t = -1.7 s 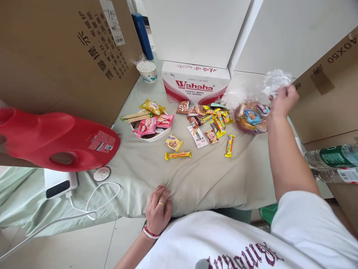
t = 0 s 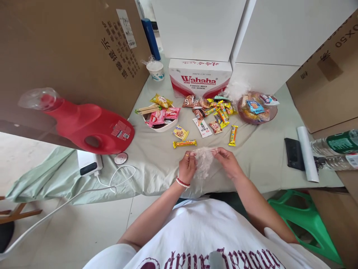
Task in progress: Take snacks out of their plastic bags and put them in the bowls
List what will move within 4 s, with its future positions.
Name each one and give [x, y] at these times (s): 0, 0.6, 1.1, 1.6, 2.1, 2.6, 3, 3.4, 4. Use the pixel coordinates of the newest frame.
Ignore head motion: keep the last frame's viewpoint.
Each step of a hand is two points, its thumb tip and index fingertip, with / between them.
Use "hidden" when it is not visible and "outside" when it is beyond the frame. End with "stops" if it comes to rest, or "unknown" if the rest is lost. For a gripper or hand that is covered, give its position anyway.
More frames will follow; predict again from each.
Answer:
clear plastic wrap sheet: [203, 161] [203, 161] [206, 158] [205, 164] [204, 165] [207, 154] [209, 162] [215, 166] [213, 164]
left hand: [194, 153]/[196, 157] [192, 150]/[201, 154] [195, 155]/[198, 153] [190, 154]/[195, 161] [189, 154]/[193, 158] [189, 161]/[190, 155] [197, 169]/[195, 152] [194, 169]/[194, 154] [198, 165]/[194, 149]
right hand: [211, 154]/[212, 155] [222, 151]/[221, 157] [204, 163]/[206, 158] [212, 169]/[207, 161] [216, 161]/[214, 164] [219, 151]/[220, 154] [223, 170]/[221, 163] [237, 157]/[241, 162] [229, 151]/[227, 146]

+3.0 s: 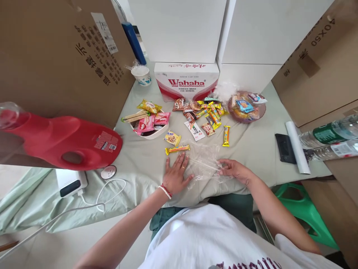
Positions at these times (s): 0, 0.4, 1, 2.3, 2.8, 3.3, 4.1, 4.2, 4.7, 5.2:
clear plastic wrap sheet: [205, 166] [211, 169] [208, 168] [205, 173] [205, 173] [205, 173] [205, 173] [202, 177] [205, 169] [207, 163]
white snack packet: [195, 130] [195, 130] [195, 130] [188, 127] [196, 126] [201, 166] [210, 164] stops
small cream and brown snack packet: [208, 129] [208, 129] [208, 129] hidden [201, 127] [207, 160] [204, 164] stops
left hand: [193, 174]/[190, 156] [190, 175]/[189, 158] [193, 170]/[189, 153] [194, 174]/[192, 157] [195, 175]/[191, 156] [196, 175]/[188, 154] [183, 168]/[188, 157] [180, 167]/[184, 156] [189, 186]/[189, 177] [186, 179]/[187, 169]
right hand: [219, 172]/[217, 165] [233, 157]/[236, 162] [224, 152]/[221, 147] [188, 130]/[195, 122] [203, 134]/[204, 127] [205, 165]/[202, 158] [220, 191]/[215, 176] [222, 193]/[217, 183] [220, 165]/[217, 166] [219, 161]/[220, 163]

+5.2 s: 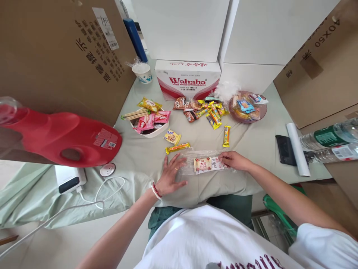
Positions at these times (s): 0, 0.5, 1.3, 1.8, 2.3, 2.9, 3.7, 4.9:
clear plastic wrap sheet: [206, 163] [205, 162] [204, 163] [209, 165] [198, 156] [203, 149] [261, 94] [247, 102]
white snack packet: [210, 164] [209, 164] [204, 163] [209, 164] [198, 156] [203, 149] [261, 94] [247, 102]
left hand: [185, 179]/[186, 168] [183, 161]/[175, 152] [189, 160]/[190, 158] [203, 168]/[207, 159] [198, 174]/[206, 165] [186, 170]/[184, 164] [179, 175]/[181, 174] [191, 153]/[195, 153]
right hand: [218, 161]/[219, 164] [201, 154]/[201, 141] [204, 171]/[195, 169] [223, 164]/[221, 162] [205, 160]/[201, 154] [207, 152]/[203, 149] [267, 95]/[270, 87] [225, 141]/[225, 142]

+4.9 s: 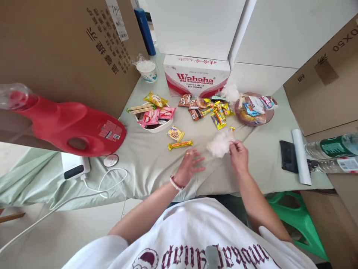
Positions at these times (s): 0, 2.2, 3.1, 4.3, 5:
clear plastic wrap sheet: [220, 144] [190, 166] [206, 165] [204, 167] [204, 171]
left hand: [194, 152]/[198, 151] [171, 157]/[176, 158] [188, 153]/[197, 158] [197, 162]/[198, 150] [191, 162]/[193, 149]
right hand: [229, 142]/[229, 143] [228, 118]/[228, 120] [218, 152]/[216, 149] [214, 149]/[216, 152] [200, 154]/[198, 147]

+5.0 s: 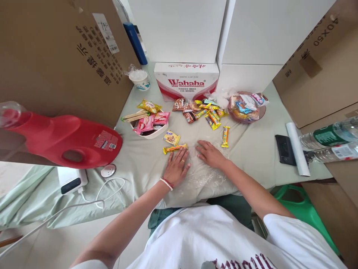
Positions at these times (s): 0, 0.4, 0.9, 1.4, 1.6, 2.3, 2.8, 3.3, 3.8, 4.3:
clear plastic wrap sheet: [202, 172] [205, 163] [202, 168] [202, 168] [202, 168] [202, 168] [202, 168] [202, 168] [202, 168] [201, 164]
brown chocolate snack packet: [190, 117] [190, 117] [189, 114] [200, 139] [199, 160] [200, 163] [200, 163] [200, 163] [200, 163] hidden
small pale yellow biscuit packet: [172, 138] [172, 138] [172, 138] [172, 138] [172, 138] [169, 133] [200, 160] stops
left hand: [190, 164]/[190, 151] [188, 165]/[191, 154] [188, 166]/[190, 154] [189, 165]/[190, 154] [189, 165]/[190, 154] [190, 165]/[190, 154] [189, 165]/[190, 152] [188, 164]/[188, 151] [173, 174]/[187, 164] [183, 185]/[189, 169]
right hand: [198, 155]/[195, 149] [222, 123]/[220, 124] [190, 113]/[195, 112] [203, 144]/[197, 134] [205, 164]/[196, 157] [171, 139]/[172, 131] [202, 168]/[196, 156] [202, 166]/[197, 154] [215, 187]/[211, 173] [214, 164]/[210, 164]

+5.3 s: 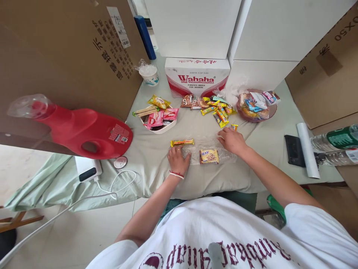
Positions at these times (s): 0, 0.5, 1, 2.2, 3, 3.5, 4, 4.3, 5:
clear plastic wrap sheet: [208, 154] [206, 155] [209, 154] [200, 151] hidden hidden hidden [257, 91] [257, 91]
brown chocolate snack packet: hidden hidden [207, 155] [200, 151] hidden hidden hidden [257, 91] [257, 91]
small pale yellow biscuit packet: [209, 155] [209, 155] [206, 154] [199, 151] hidden hidden hidden hidden hidden
clear plastic wrap sheet: hidden hidden hidden hidden [233, 92] [233, 92] [225, 94] [212, 130] [209, 145]
left hand: [188, 152]/[183, 148] [188, 153]/[185, 154] [199, 152]/[201, 152] [188, 171]/[194, 167] [172, 179]/[178, 174] [173, 178]/[178, 174] unknown
right hand: [217, 140]/[217, 137] [207, 148]/[204, 148] [209, 163]/[202, 163] [195, 156]/[199, 150] unknown

